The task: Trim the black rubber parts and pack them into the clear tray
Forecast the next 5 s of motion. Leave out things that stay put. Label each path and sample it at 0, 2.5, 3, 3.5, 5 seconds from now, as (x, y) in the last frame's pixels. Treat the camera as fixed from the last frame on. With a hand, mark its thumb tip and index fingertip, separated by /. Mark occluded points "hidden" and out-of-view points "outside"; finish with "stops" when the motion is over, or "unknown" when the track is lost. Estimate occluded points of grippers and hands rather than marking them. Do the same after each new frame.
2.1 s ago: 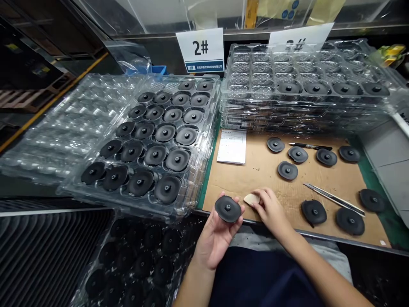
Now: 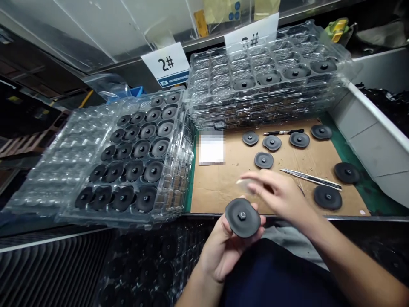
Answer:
black rubber disc: (242, 217) (211, 240) (202, 232) (198, 233) (248, 210)
cream wedge sponge: (245, 184) hidden hidden (201, 250) (244, 190)
left hand: (230, 219)/(243, 206) (216, 264)/(231, 228) (194, 252)/(211, 216) (191, 259)/(205, 205) (251, 231)/(233, 189)

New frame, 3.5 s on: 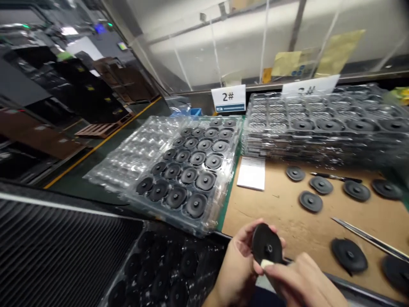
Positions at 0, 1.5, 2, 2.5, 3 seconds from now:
black rubber disc: (267, 246) (308, 243) (332, 297) (338, 293) (242, 222)
cream wedge sponge: (267, 265) (289, 221) stops
left hand: (272, 268)/(268, 221) (308, 269)/(294, 215) outside/(329, 266) outside/(319, 240) (244, 214)/(239, 221)
right hand: (276, 267)/(263, 255) (337, 252)/(328, 241) outside/(337, 290) outside/(366, 303) (336, 253)/(329, 238)

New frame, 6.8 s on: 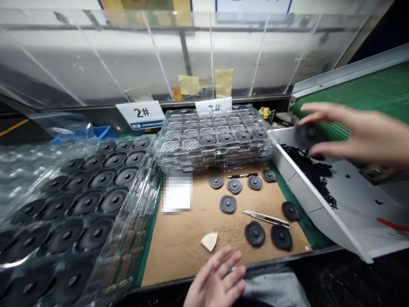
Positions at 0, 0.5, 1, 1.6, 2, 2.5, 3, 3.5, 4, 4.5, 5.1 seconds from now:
black rubber disc: (311, 136) (205, 277) (169, 293) (183, 272) (191, 301) outside outside (184, 294) (189, 290) (194, 287) (187, 284)
cream wedge sponge: (210, 241) (210, 241) (210, 241) (166, 280) outside (196, 293) (210, 252) (227, 262) outside outside (216, 247)
left hand: (219, 259)/(233, 250) (195, 251)/(208, 233) (149, 300)/(176, 269) (173, 300)/(185, 254) outside/(197, 263) outside/(214, 277) outside/(196, 269) (162, 305)/(190, 259) unknown
right hand: (313, 146)/(302, 120) (206, 298)/(210, 251) (204, 265)/(203, 233) (184, 293)/(168, 280) outside outside (213, 261)/(202, 254) (228, 272)/(221, 260) (192, 304)/outside outside (213, 262)/(207, 245)

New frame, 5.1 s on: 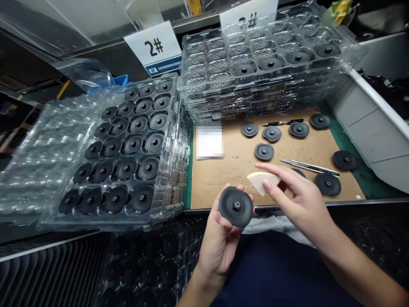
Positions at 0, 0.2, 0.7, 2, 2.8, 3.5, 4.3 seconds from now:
black rubber disc: (236, 206) (232, 203) (239, 207) hidden (227, 216) (257, 228) (282, 247)
cream wedge sponge: (262, 182) (231, 220) hidden (237, 207) (244, 178) stops
left hand: (228, 218)/(230, 188) (236, 214)/(228, 186) (234, 221)/(230, 186) unknown
right hand: (261, 193)/(251, 179) (243, 224)/(225, 216) (265, 212)/(246, 204) (256, 211)/(239, 210) (264, 205)/(254, 200) (275, 227)/(265, 215) (302, 263)/(303, 255)

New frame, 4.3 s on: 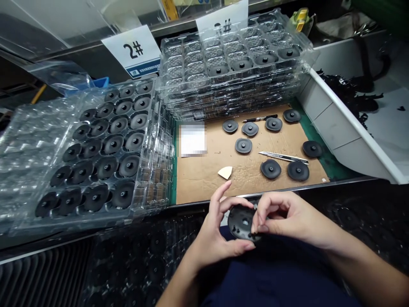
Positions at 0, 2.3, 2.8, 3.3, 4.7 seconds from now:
black rubber disc: hidden (372, 97) (342, 99) (402, 124) (186, 198)
cream wedge sponge: (225, 172) (225, 172) (225, 172) (225, 172) (189, 202)
right hand: (257, 231)/(260, 227) outside/(406, 143) (335, 105)/(343, 100) (375, 141)/(392, 119) (205, 208)/(188, 199)

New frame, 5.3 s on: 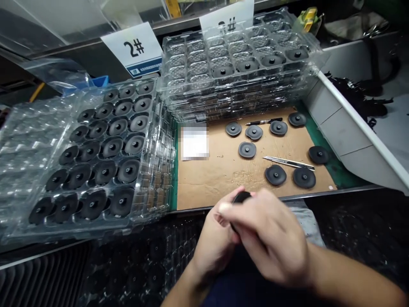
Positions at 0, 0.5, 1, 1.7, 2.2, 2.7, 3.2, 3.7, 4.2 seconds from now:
black rubber disc: (241, 203) (252, 220) (217, 223) (202, 202) (221, 216) (220, 222) (220, 227) (215, 219) (210, 211)
cream wedge sponge: (224, 208) (239, 193) (201, 205) (224, 208) (238, 210) (250, 215) (258, 218) (235, 224) (192, 234)
left hand: (247, 232)/(243, 193) (248, 234)/(252, 203) (217, 224)/(230, 201) (205, 215)/(211, 192) (215, 228)/(221, 192) unknown
right hand: (248, 234)/(231, 222) (252, 205)/(233, 202) (224, 205)/(208, 201) (211, 222)/(195, 214) (244, 218)/(229, 211) (241, 222)/(222, 221) (259, 217)/(249, 209) (225, 225)/(208, 223) (216, 222)/(202, 225)

